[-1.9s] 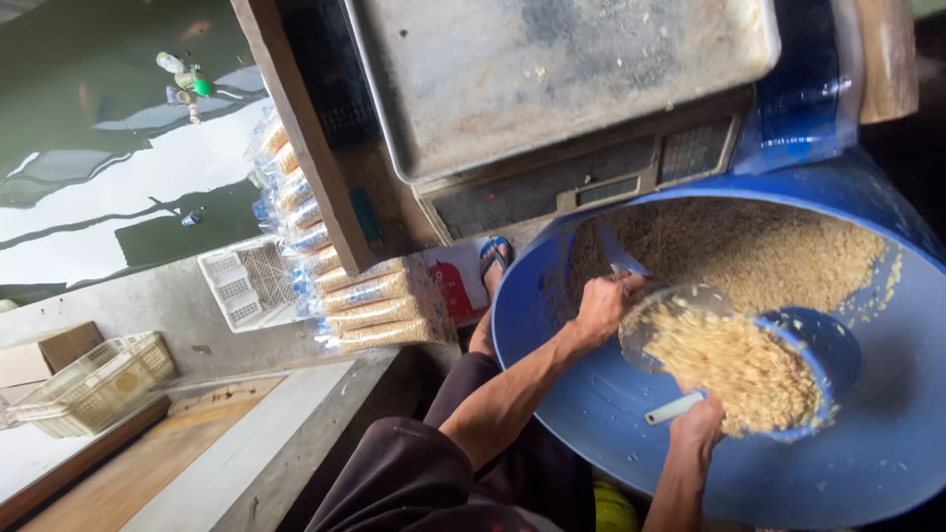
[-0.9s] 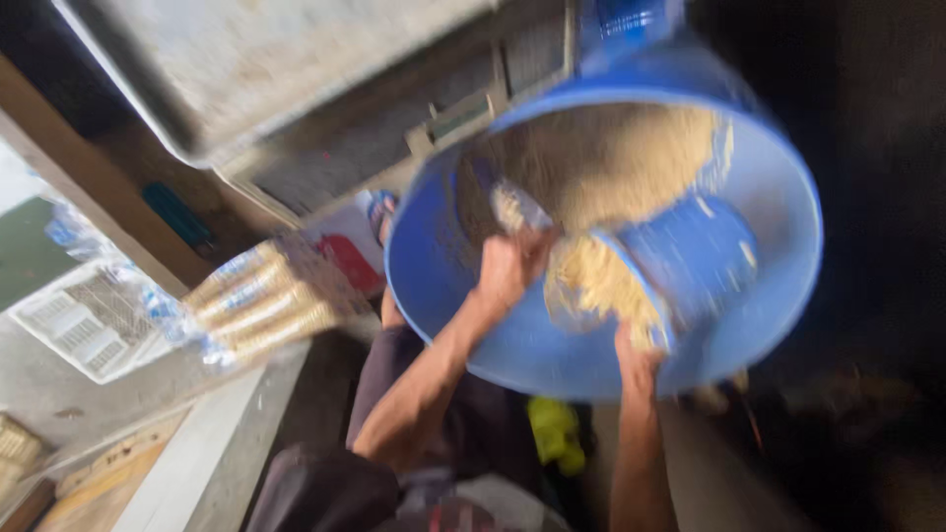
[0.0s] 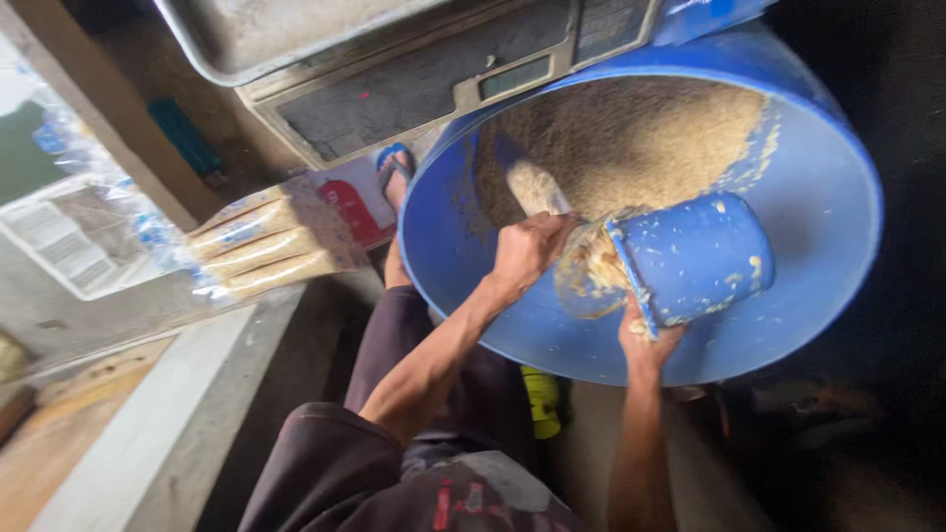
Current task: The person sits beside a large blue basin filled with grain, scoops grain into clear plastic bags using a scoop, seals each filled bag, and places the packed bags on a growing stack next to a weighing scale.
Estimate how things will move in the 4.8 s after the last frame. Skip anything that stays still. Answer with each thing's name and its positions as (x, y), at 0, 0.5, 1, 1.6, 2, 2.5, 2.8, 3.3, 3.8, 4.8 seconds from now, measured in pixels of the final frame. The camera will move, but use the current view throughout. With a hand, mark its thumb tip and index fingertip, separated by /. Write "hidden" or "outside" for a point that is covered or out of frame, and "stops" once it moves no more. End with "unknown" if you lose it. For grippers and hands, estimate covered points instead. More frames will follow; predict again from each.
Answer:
blue plastic scoop: (692, 262) (711, 294) (697, 279) (650, 160) stops
clear plastic funnel: (588, 272) (595, 265) (602, 259) (563, 210) hidden hidden hidden hidden hidden hidden
clear plastic grain bag: (532, 185) (533, 178) (541, 177) (524, 175) (546, 189) (660, 285) (579, 210) (694, 301) outside outside
left hand: (568, 233)/(572, 214) (567, 231)/(574, 217) (571, 238)/(582, 219) (536, 213)/(550, 193) (581, 239)/(578, 213) (532, 240)/(535, 163) (497, 280)/(486, 208) (609, 300)/(616, 223) (381, 21)/outside outside
right hand: (648, 291)/(667, 283) (629, 305)/(664, 296) (625, 308)/(654, 301) (634, 263)/(650, 231) (568, 238)/(579, 233) (726, 315)/(724, 311) (610, 233)/(613, 226) (862, 403)/(847, 394) outside outside

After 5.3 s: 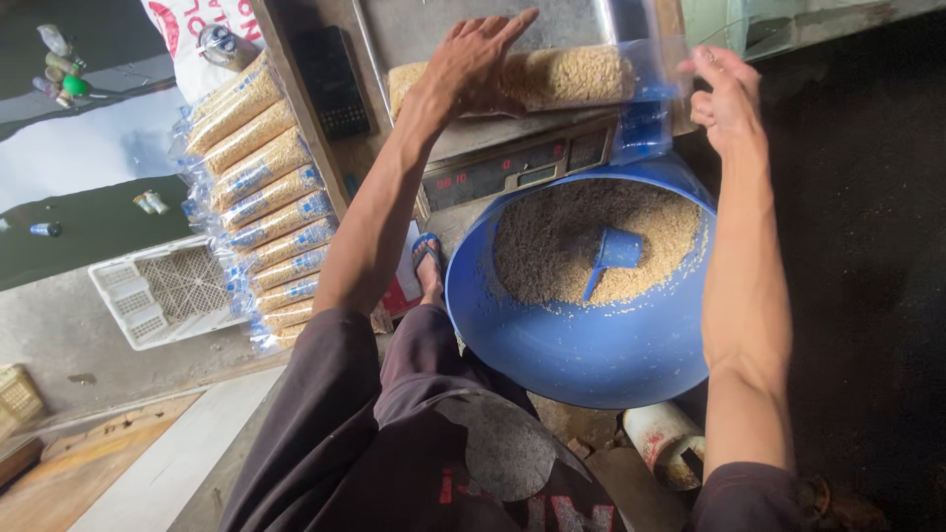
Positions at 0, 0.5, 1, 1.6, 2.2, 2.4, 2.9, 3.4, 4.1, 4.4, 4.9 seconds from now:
clear plastic grain bag: (532, 81) (611, 109) (721, 293) (563, 328) (215, 251) (162, 166) (199, 142) (247, 148) stops
left hand: (535, 129)/outside (552, 135)/(576, 57) (617, 282)/(654, 224) (544, 331)/(543, 280) (198, 266)/(198, 246) (128, 189)/(137, 166) (207, 149)/(171, 134) (261, 198)/(218, 181) (438, 364)/(435, 348) (420, 381)/(410, 364) (415, 377)/(400, 350)
right hand: (705, 53)/(698, 56) (767, 124)/(758, 125) (735, 361)/(749, 320) (607, 343)/(594, 336) (313, 193)/(302, 206) (269, 122)/(271, 130) (254, 115)/(260, 87) (339, 219)/(342, 217) (494, 362)/(485, 347) (503, 365)/(502, 351) (517, 345)/(519, 328)

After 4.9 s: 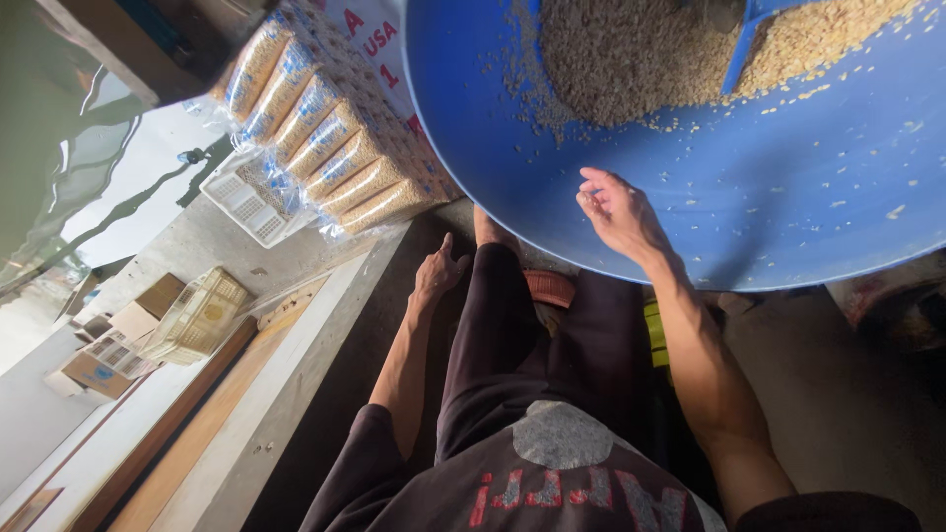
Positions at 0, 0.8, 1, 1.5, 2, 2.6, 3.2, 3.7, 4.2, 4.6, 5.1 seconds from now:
clear plastic grain bag: hidden outside outside outside (567, 80) (467, 84) (458, 105) (465, 117) (479, 89) (517, 70) (531, 122)
left hand: (466, 255)/(444, 225) (429, 200)/(429, 153) (414, 182)/(400, 136) (493, 52)/outside (508, 84)/(518, 100) (452, 95)/(451, 78) (439, 92)/(453, 68) (433, 112)/(458, 94) (475, 105)/(494, 79) (510, 73)/(527, 43) (510, 104)/(517, 93)
right hand: (577, 199)/(583, 169) outside outside outside (580, 95)/(604, 71) (559, 59)/(555, 66) outside outside outside outside (646, 68)/(656, 66)

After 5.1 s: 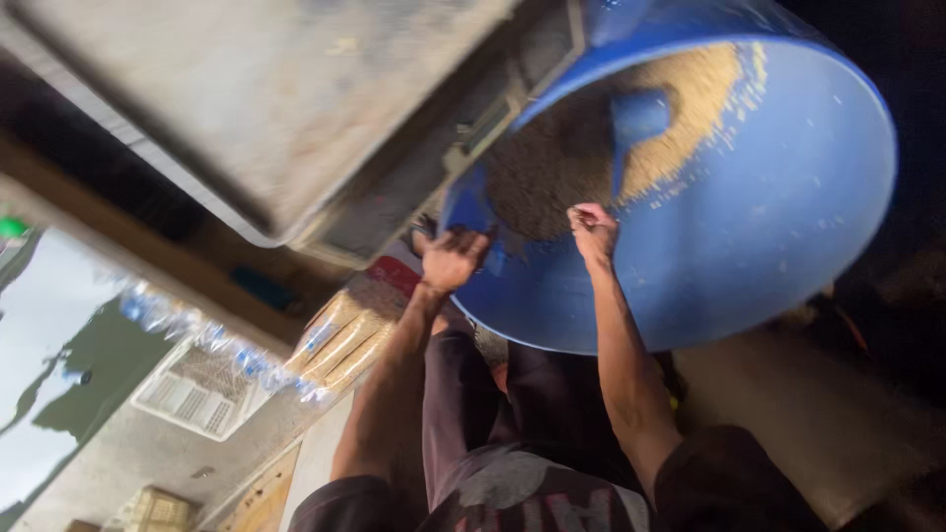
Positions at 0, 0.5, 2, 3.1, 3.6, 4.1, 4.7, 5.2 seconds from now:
clear plastic funnel: (574, 124) (574, 124) hidden (578, 143) (578, 191) (590, 230) (491, 245) (489, 260)
clear plastic grain bag: (503, 248) (463, 250) (495, 237) (463, 244) (527, 196) (530, 171) (479, 208) (484, 198)
left hand: (482, 240)/(487, 231) (460, 243)/(465, 233) (484, 236)/(489, 217) (450, 244)/(457, 232) (520, 208)/(525, 189) (527, 221)/(537, 200) (464, 231)/(465, 210) (465, 235)/(462, 223)
right hand: (565, 194)/(570, 192) (558, 183)/(562, 175) (593, 162)/(589, 148) (585, 127)/(571, 132) (589, 201)/(580, 191) (604, 232)/(590, 196) (558, 124)/(562, 113) (551, 147)/(556, 154)

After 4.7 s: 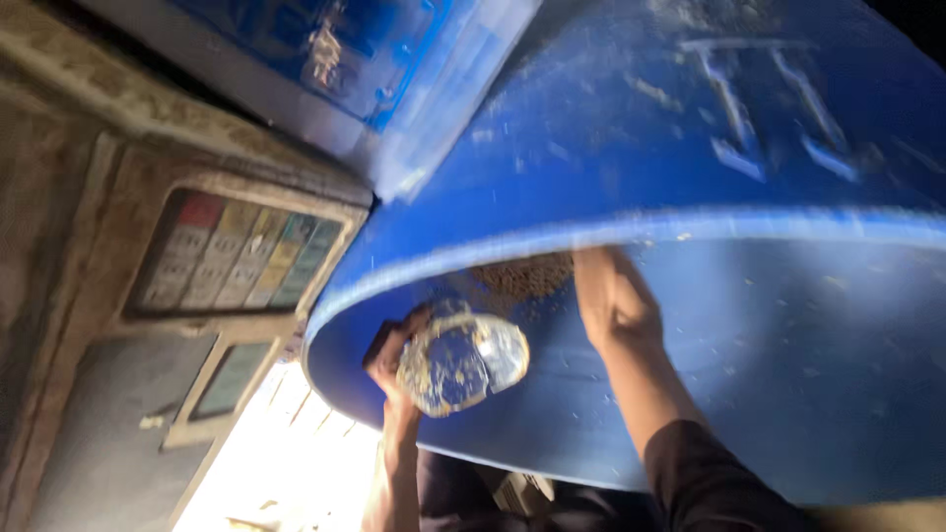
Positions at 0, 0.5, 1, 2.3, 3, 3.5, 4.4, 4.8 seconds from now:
blue plastic scoop: hidden hidden (576, 261) (785, 228) (778, 247) (841, 236) (841, 276) (753, 293)
clear plastic funnel: (455, 362) (432, 419) (453, 363) (596, 333) (622, 347) (630, 342) (621, 365) (579, 386)
clear plastic grain bag: (443, 303) (432, 312) (414, 266) (469, 254) (491, 275) (488, 270) (473, 293) (465, 304)
left hand: (428, 335)/(422, 313) (409, 369)/(401, 357) (404, 345)/(400, 332) (523, 295)/(524, 289) (541, 317)/(540, 317) (561, 313)/(557, 294) (558, 339)/(557, 311) (537, 336)/(539, 319)
right hand: (554, 153)/(558, 136) (559, 168)/(568, 176) (574, 287)/(598, 318) (688, 299)/(707, 266) (714, 333)/(729, 307) (730, 312)/(764, 283) (727, 329)/(767, 303) (705, 338)/(745, 315)

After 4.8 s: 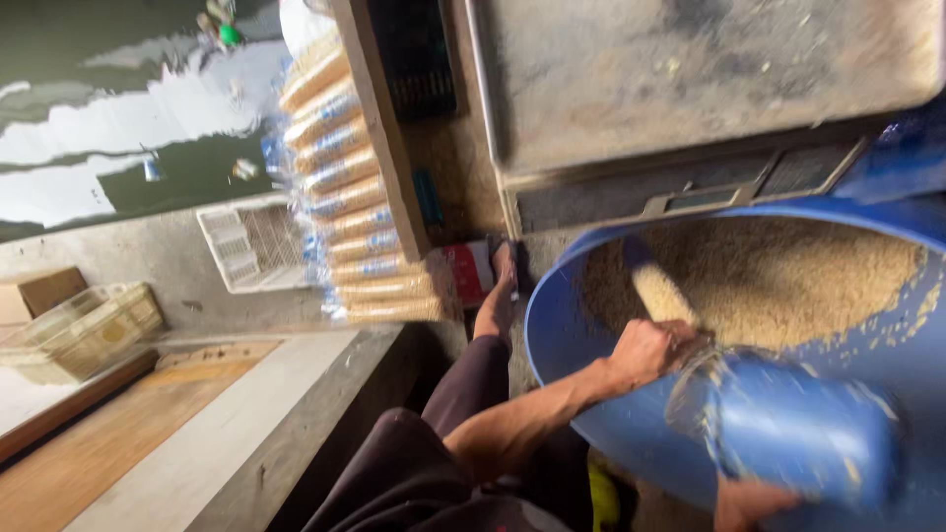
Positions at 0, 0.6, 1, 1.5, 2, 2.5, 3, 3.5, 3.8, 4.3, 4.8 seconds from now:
blue plastic scoop: (798, 432) (805, 420) (818, 423) (836, 437) (813, 452) (775, 392) (779, 292) (766, 275) stops
clear plastic funnel: (701, 392) (697, 381) (702, 376) (713, 380) (697, 381) (681, 351) (669, 311) hidden hidden hidden hidden
clear plastic grain bag: (661, 293) (652, 285) (651, 281) (658, 279) (655, 280) (661, 263) (649, 266) (670, 267) (712, 303) (711, 340) (862, 408)
left hand: (701, 345)/(705, 337) (692, 336)/(691, 329) (690, 327)/(686, 321) (700, 326)/(694, 322) (686, 335)/(688, 324) (680, 315)/(679, 307) (658, 298)/(658, 291) (694, 320)/(700, 305) (703, 342)/(709, 284) (602, 354)/(629, 282) (744, 400)/(768, 308)
right hand: (758, 433)/(795, 437) (756, 420)/(795, 424) (752, 419)/(791, 424) (750, 426)/(789, 432) (737, 429)/(776, 434) (706, 405)/(744, 405) (716, 363)/(747, 347) (661, 338)/(682, 325) (719, 340)/(721, 339) (791, 391)/(789, 388) outside

